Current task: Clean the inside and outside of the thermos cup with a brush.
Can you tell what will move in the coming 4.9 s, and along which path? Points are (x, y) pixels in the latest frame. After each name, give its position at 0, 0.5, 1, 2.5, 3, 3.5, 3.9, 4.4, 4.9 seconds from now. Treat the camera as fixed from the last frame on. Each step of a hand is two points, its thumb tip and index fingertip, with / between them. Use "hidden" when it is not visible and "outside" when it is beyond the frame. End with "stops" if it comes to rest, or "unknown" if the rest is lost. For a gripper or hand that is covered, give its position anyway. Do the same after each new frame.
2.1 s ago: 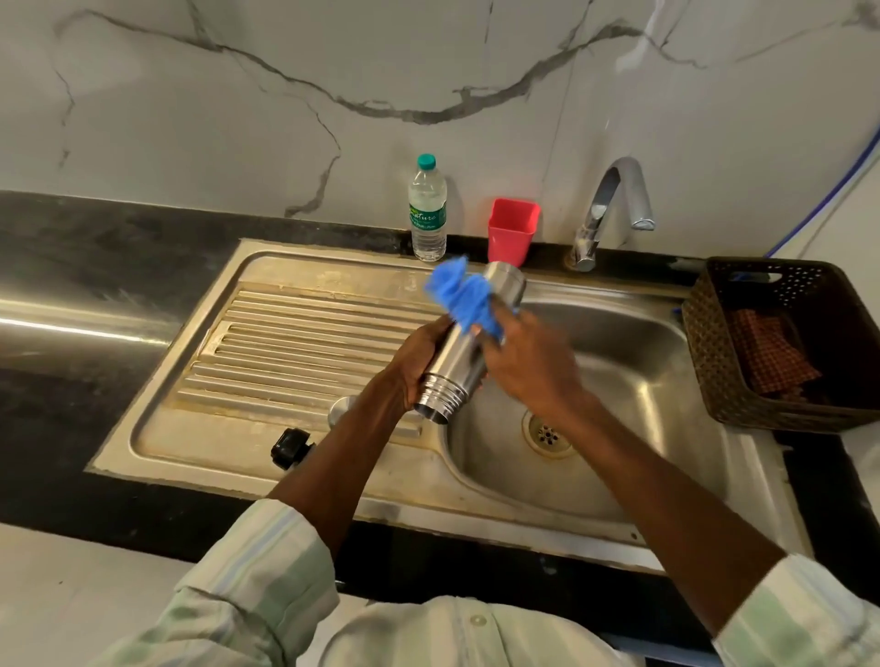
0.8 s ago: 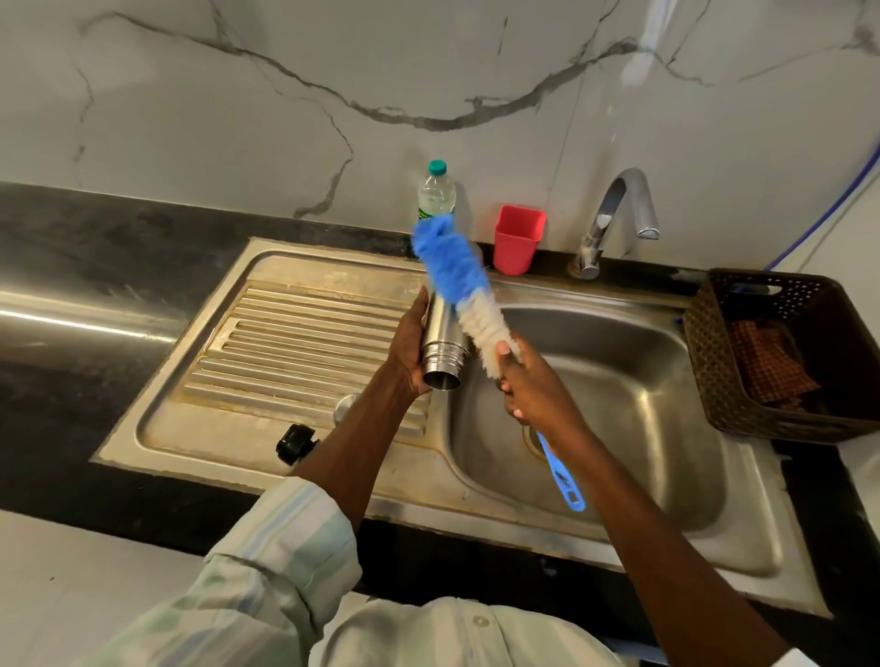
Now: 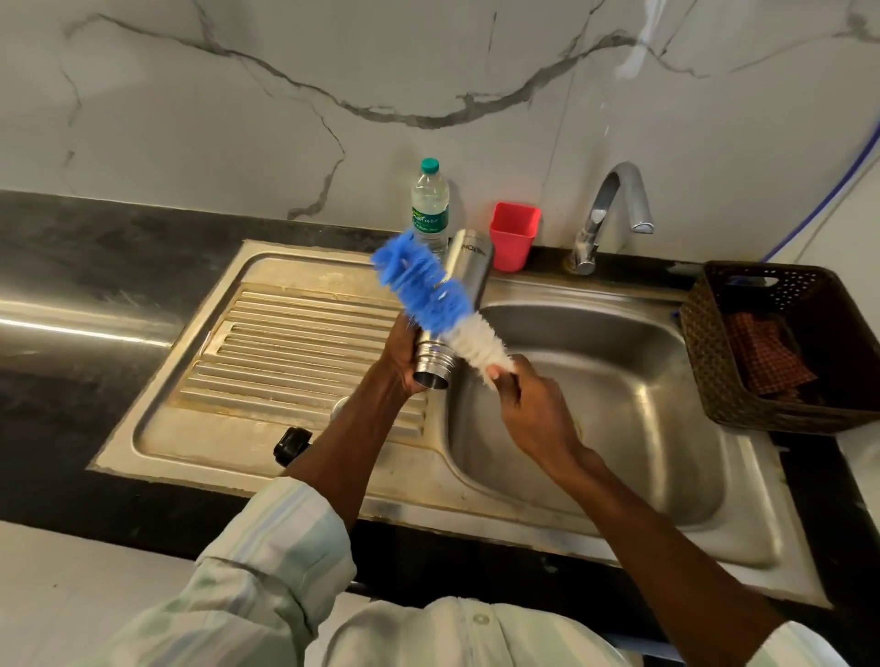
stainless steel thermos body: (452, 308) (459, 313) (460, 322) (450, 317) (446, 316) (454, 330) (452, 324) (447, 329) (455, 326)
blue and white bottle brush: (492, 359) (534, 333) (511, 345) (530, 348) (506, 377) (528, 337) (501, 359) (526, 336) (501, 362)
left hand: (450, 292)/(470, 311) (463, 296)/(479, 312) (450, 302)/(479, 327) (434, 290)/(475, 314) (450, 287)/(463, 295) (453, 303)/(469, 329) (447, 304)/(467, 334) (442, 302)/(463, 328) (448, 306)/(474, 333)
right hand: (497, 369)/(501, 364) (534, 345)/(540, 343) (515, 354)/(523, 346) (529, 362)/(538, 356) (509, 386)/(517, 366) (531, 349)/(542, 345) (506, 361)/(515, 351) (530, 347)/(537, 343) (505, 365)/(513, 354)

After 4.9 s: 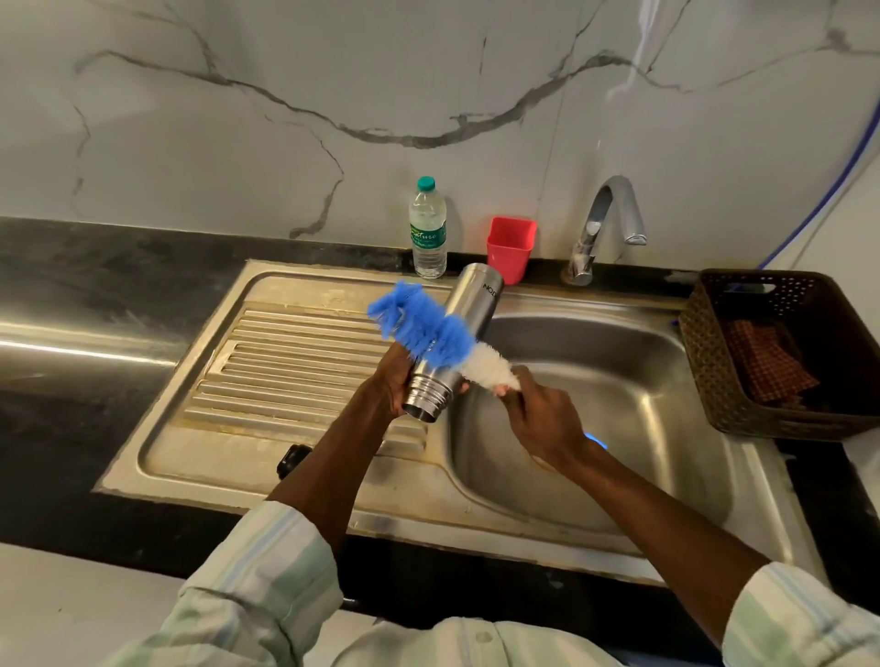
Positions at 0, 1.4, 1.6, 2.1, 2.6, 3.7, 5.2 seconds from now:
stainless steel thermos body: (454, 341) (435, 327) (409, 319) (412, 321) (397, 313) (379, 293) (403, 289)
blue and white bottle brush: (500, 375) (511, 352) (500, 363) (506, 354) (495, 359) (473, 399) (485, 363)
left hand: (447, 321)/(473, 347) (439, 316)/(445, 323) (420, 318)/(421, 316) (430, 320)/(411, 314) (417, 299)/(394, 302) (394, 268)/(372, 287) (414, 263)/(404, 277)
right hand: (505, 378)/(513, 367) (509, 352)/(511, 352) (502, 364)/(506, 370) (506, 368)/(512, 363) (496, 371)/(500, 366) (473, 405)/(460, 406) (489, 373)/(482, 371)

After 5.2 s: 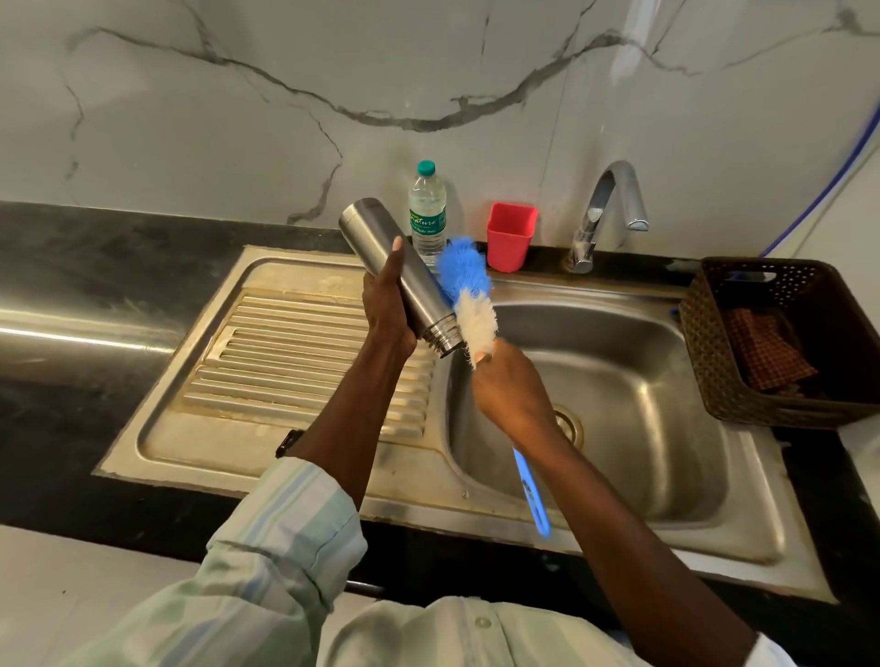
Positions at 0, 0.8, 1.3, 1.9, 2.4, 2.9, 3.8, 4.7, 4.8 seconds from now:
stainless steel thermos body: (401, 275) (402, 267) (404, 266) (380, 273) (389, 284) (410, 276) (383, 270) (382, 281) (401, 284)
blue and white bottle brush: (484, 349) (482, 349) (481, 353) (473, 356) (474, 351) (477, 367) (453, 386) (478, 356) (480, 345)
left hand: (413, 249)/(403, 263) (408, 242)/(399, 260) (414, 246)/(401, 257) (397, 251)/(378, 268) (407, 263)/(390, 280) (422, 256)/(402, 261) (392, 248)/(392, 262) (398, 271)/(370, 276) (417, 278)/(388, 277)
right hand: (488, 359)/(481, 357) (481, 364)/(474, 367) (483, 364)/(474, 365) (475, 367)/(465, 367) (475, 372)/(464, 368) (481, 382)/(473, 387) (458, 398)/(449, 406) (477, 369)/(473, 364) (482, 361)/(482, 352)

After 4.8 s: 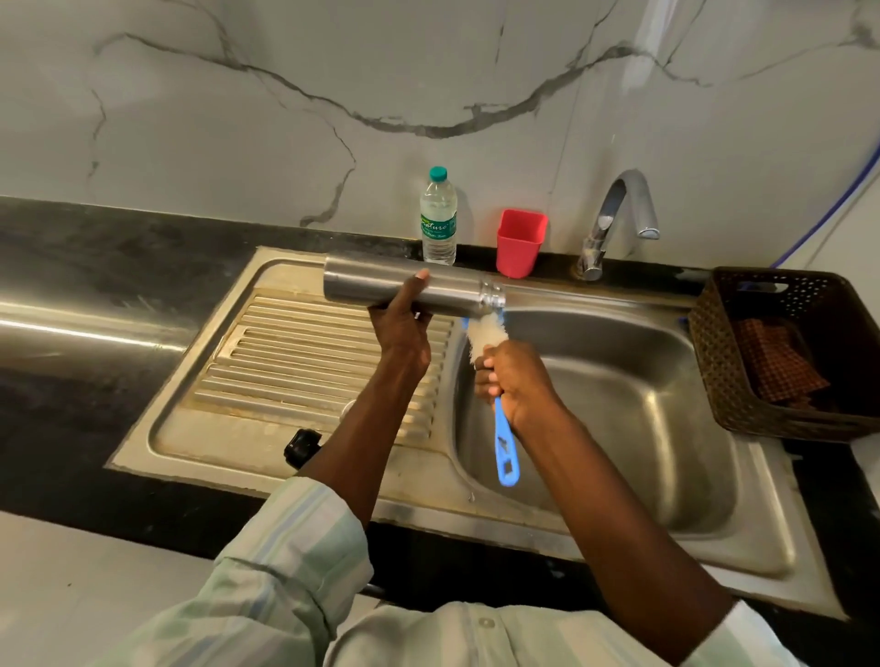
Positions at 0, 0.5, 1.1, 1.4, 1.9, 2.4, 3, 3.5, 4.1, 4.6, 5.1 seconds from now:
stainless steel thermos body: (411, 287) (410, 279) (423, 284) (395, 293) (441, 293) (431, 282) (420, 282) (421, 280) (422, 287) (436, 267) (439, 296)
blue and white bottle brush: (490, 349) (490, 346) (493, 348) (509, 325) (519, 275) (512, 277) (502, 300) (516, 306) (511, 306) (504, 333) (490, 325)
left hand: (428, 281)/(398, 280) (424, 276)/(400, 271) (438, 278)/(415, 270) (414, 282)/(384, 282) (466, 320)/(427, 269) (449, 311)/(420, 252) (439, 314)/(414, 252) (434, 311)/(415, 249) (433, 319)/(415, 255) (452, 299)/(426, 241) (449, 297)/(430, 273)
right hand: (491, 365)/(491, 355) (488, 358)/(493, 350) (497, 363)/(497, 351) (506, 339)/(492, 339) (516, 280)/(508, 289) (515, 288)/(513, 287) (514, 322)/(512, 289) (527, 326)/(523, 311) (526, 326)/(520, 311) (510, 345)/(505, 342) (497, 346)/(485, 346)

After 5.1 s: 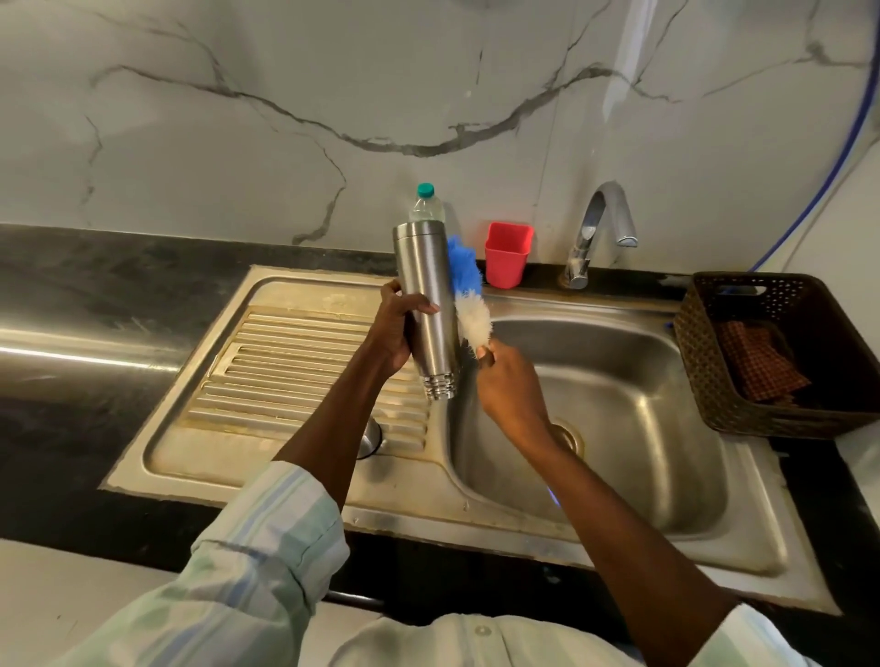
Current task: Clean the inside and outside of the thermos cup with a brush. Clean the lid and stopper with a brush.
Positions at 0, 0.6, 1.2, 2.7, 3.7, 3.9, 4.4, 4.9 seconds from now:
stainless steel thermos body: (429, 308) (434, 322) (422, 317) (360, 275) (348, 281) stops
blue and white bottle brush: (478, 334) (486, 330) (474, 344) (445, 337) (424, 338) (424, 338) (437, 369) (453, 395)
steel thermos lid with black interior: (367, 437) (367, 437) (367, 437) (367, 437) (367, 437) (367, 437) (367, 437) (377, 413)
left hand: (438, 309)/(420, 286) (447, 284)/(447, 298) (436, 285)/(419, 284) (384, 267)/(337, 243) (365, 283)/(322, 253) (367, 289)/(321, 260) (391, 387)/(367, 370) (389, 420)/(368, 395)
right hand: (486, 354)/(475, 355) (489, 344)/(480, 345) (481, 354)/(472, 363) (437, 342)/(440, 358) (417, 341)/(417, 351) (416, 339)/(417, 351) (431, 361)/(433, 380) (445, 379)/(438, 391)

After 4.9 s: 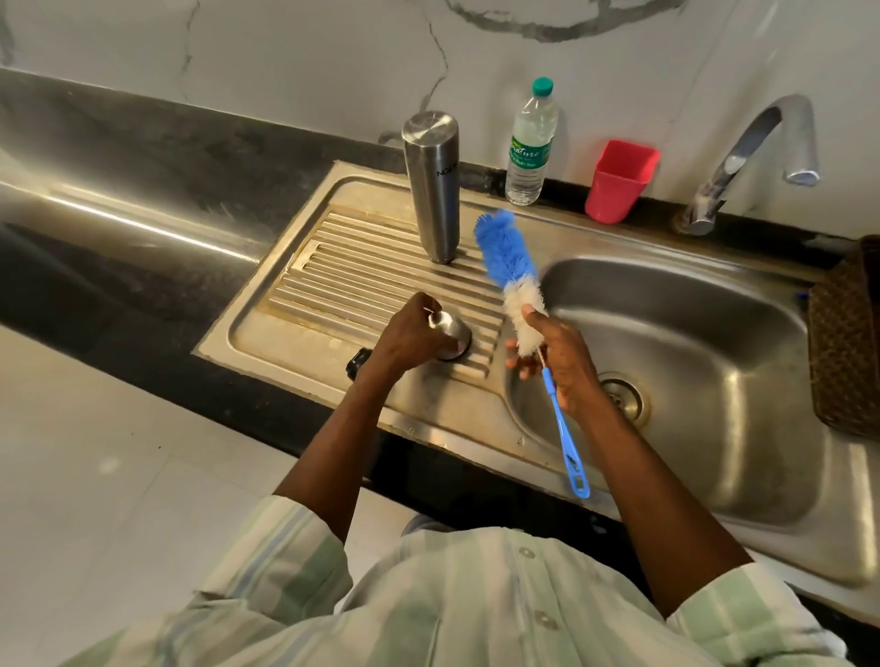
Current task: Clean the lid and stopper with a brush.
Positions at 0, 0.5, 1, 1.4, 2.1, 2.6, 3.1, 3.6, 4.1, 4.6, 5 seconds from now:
blue and white bottle brush: (529, 330) (572, 336) (561, 328) (563, 337) (554, 316) (550, 322) (550, 338) (559, 335) (567, 331) (575, 332) (569, 336)
steel thermos lid with black interior: (448, 334) (491, 283) (487, 249) (524, 240) (520, 241) (518, 252) (531, 250) (552, 227) (535, 220) stops
left hand: (457, 342)/(439, 315) (477, 253)/(493, 278) (479, 218)/(501, 241) (520, 226)/(531, 244) (525, 212)/(526, 238) (542, 231)/(532, 246) (545, 237)/(540, 246) (546, 215)/(547, 231) (532, 204)/(538, 220) (532, 220)/(540, 230) (537, 212)/(538, 220)
right hand: (525, 311)/(513, 323) (549, 329)/(558, 325) (546, 323)/(559, 311) (555, 292)/(530, 316) (552, 311)/(566, 305) (539, 317)/(550, 310) (533, 312)/(531, 323) (548, 294)/(534, 308) (557, 284)/(534, 299) (563, 289)/(552, 302) (555, 293)/(539, 308)

